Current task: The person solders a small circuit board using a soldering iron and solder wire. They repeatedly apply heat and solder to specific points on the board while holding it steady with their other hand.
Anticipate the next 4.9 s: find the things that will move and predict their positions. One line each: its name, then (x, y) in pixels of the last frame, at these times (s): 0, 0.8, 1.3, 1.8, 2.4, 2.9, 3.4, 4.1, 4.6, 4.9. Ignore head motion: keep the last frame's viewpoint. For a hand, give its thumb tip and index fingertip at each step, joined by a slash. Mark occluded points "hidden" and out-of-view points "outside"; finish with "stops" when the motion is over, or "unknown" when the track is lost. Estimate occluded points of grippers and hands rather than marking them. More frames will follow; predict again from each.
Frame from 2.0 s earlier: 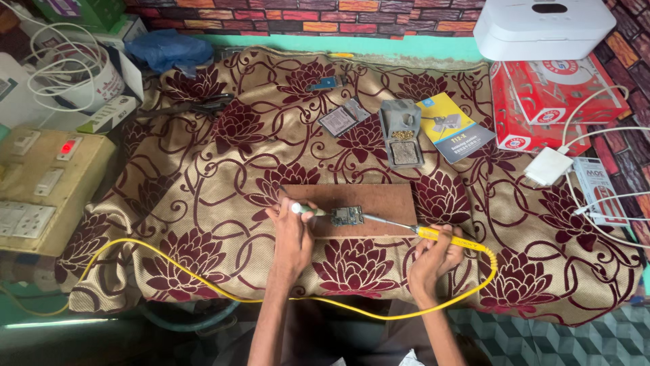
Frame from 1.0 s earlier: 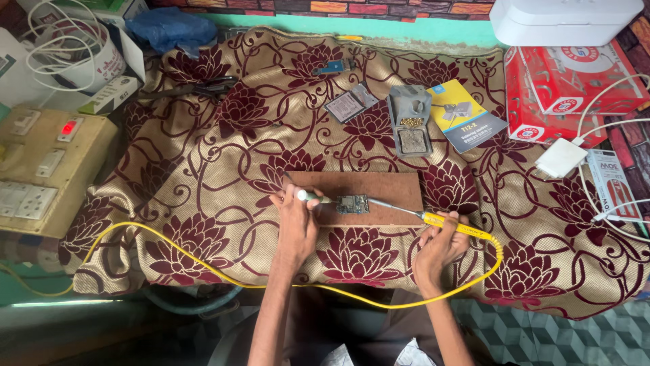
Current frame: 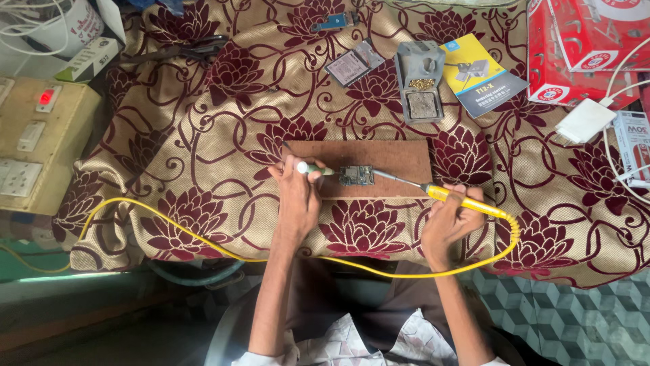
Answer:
yellow soldering iron: (438, 192) (412, 145) (428, 165) (457, 202) (442, 200) (444, 202) (440, 192) (457, 175) (456, 183) (458, 183)
left hand: (312, 173)/(320, 171) (313, 171)/(320, 168) (312, 171)/(321, 167) (302, 174)/(312, 165) (312, 174)/(323, 166) (312, 181)/(325, 169) (310, 176)/(322, 165) (311, 178)/(327, 160) (317, 184)/(335, 164) (314, 178)/(329, 162)
right hand: (458, 185)/(448, 193) (393, 136)/(407, 149) (427, 152)/(437, 161) (456, 195)/(463, 195) (451, 209)/(451, 195) (446, 211)/(455, 196) (462, 194)/(451, 187) (473, 184)/(463, 171) (474, 193)/(463, 179) (476, 191)/(468, 180)

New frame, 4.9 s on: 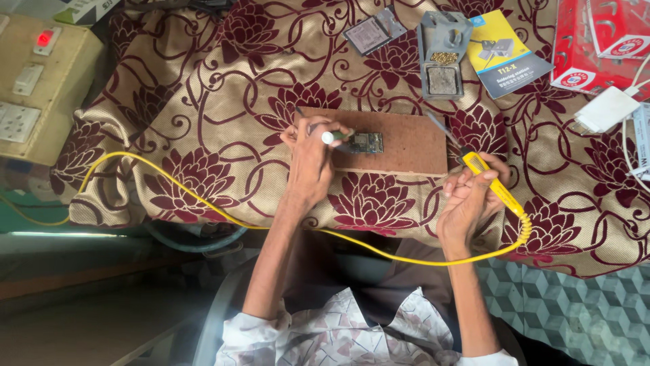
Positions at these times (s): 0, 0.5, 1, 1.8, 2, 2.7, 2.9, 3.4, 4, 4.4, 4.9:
yellow soldering iron: (474, 163) (463, 169) (454, 171) (452, 167) (451, 169) (449, 168) (448, 168) (453, 168) stops
green screwdriver with white cap: (338, 136) (327, 133) stops
left hand: (326, 147)/(344, 131) (322, 144)/(331, 136) (316, 138)/(326, 133) (316, 138)/(327, 131) (315, 140)/(324, 135) (315, 140)/(326, 133) (315, 138)/(327, 134) (316, 134)/(328, 133) (316, 139)/(326, 134) (316, 141)/(326, 133) (318, 146)/(328, 135)
right hand: (493, 171)/(484, 160) (478, 168)/(472, 163) (474, 163)/(462, 167) stops

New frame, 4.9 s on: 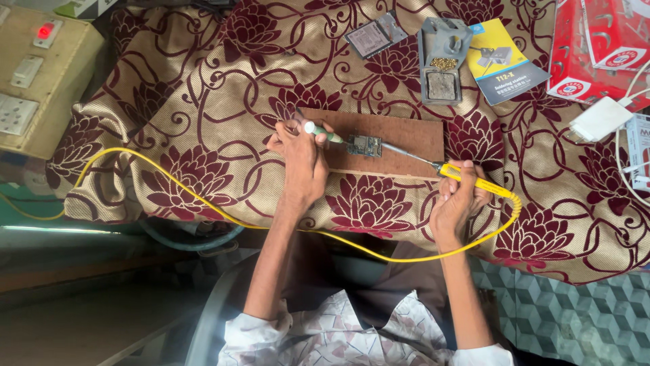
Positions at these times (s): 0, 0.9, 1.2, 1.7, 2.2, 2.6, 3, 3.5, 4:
left hand: (317, 147)/(327, 136) (318, 142)/(328, 136) (318, 139)/(327, 141) (319, 133)/(329, 132) (316, 134)/(327, 135) (317, 135)/(327, 134) (319, 135)/(327, 134) (314, 134)/(324, 132) (312, 139)/(321, 129)
right hand: (469, 164)/(455, 169) (470, 162)/(454, 167) (473, 163)/(457, 167) (471, 162)/(454, 167) (472, 161)/(453, 163) (467, 162)/(450, 166) (463, 163)/(448, 169) (462, 162)/(445, 166) (456, 167)/(440, 166)

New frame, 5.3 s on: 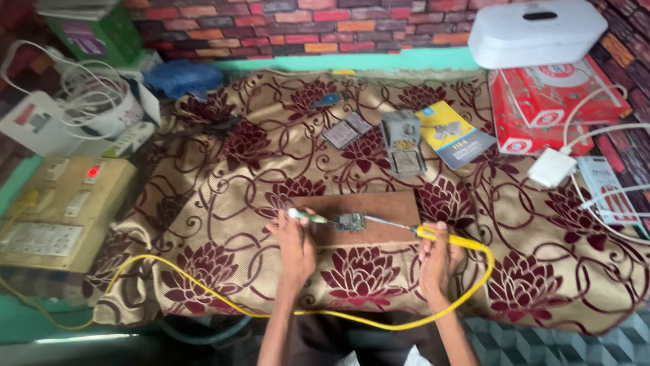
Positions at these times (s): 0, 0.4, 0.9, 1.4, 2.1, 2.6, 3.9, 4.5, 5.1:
left hand: (302, 221)/(310, 214) (300, 224)/(310, 217) (305, 222)/(315, 220) (304, 224)/(311, 219) (303, 234)/(313, 223) (308, 239)/(318, 226) (310, 242)/(317, 225) (311, 241)/(317, 229) (308, 240)/(322, 233)
right hand: (442, 226)/(427, 229) (439, 227)/(425, 231) (442, 227)/(429, 231) (443, 228)/(428, 233) (450, 233)/(434, 235) (448, 230)/(432, 233) (454, 232)/(438, 236) (449, 231)/(433, 232) (449, 231)/(433, 234)

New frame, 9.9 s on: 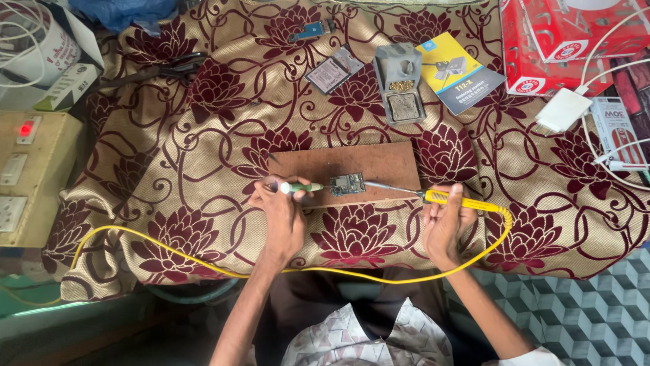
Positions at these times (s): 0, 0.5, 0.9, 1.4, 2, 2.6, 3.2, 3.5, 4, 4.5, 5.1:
right hand: (458, 189)/(435, 195) (456, 185)/(435, 192) (477, 196)/(446, 193) (471, 194)/(445, 188) (459, 188)/(436, 192) (463, 191)/(437, 192) (467, 193)/(438, 192) (466, 192)/(440, 187) (459, 190)/(436, 184) (452, 186)/(432, 181) (461, 190)/(437, 186)

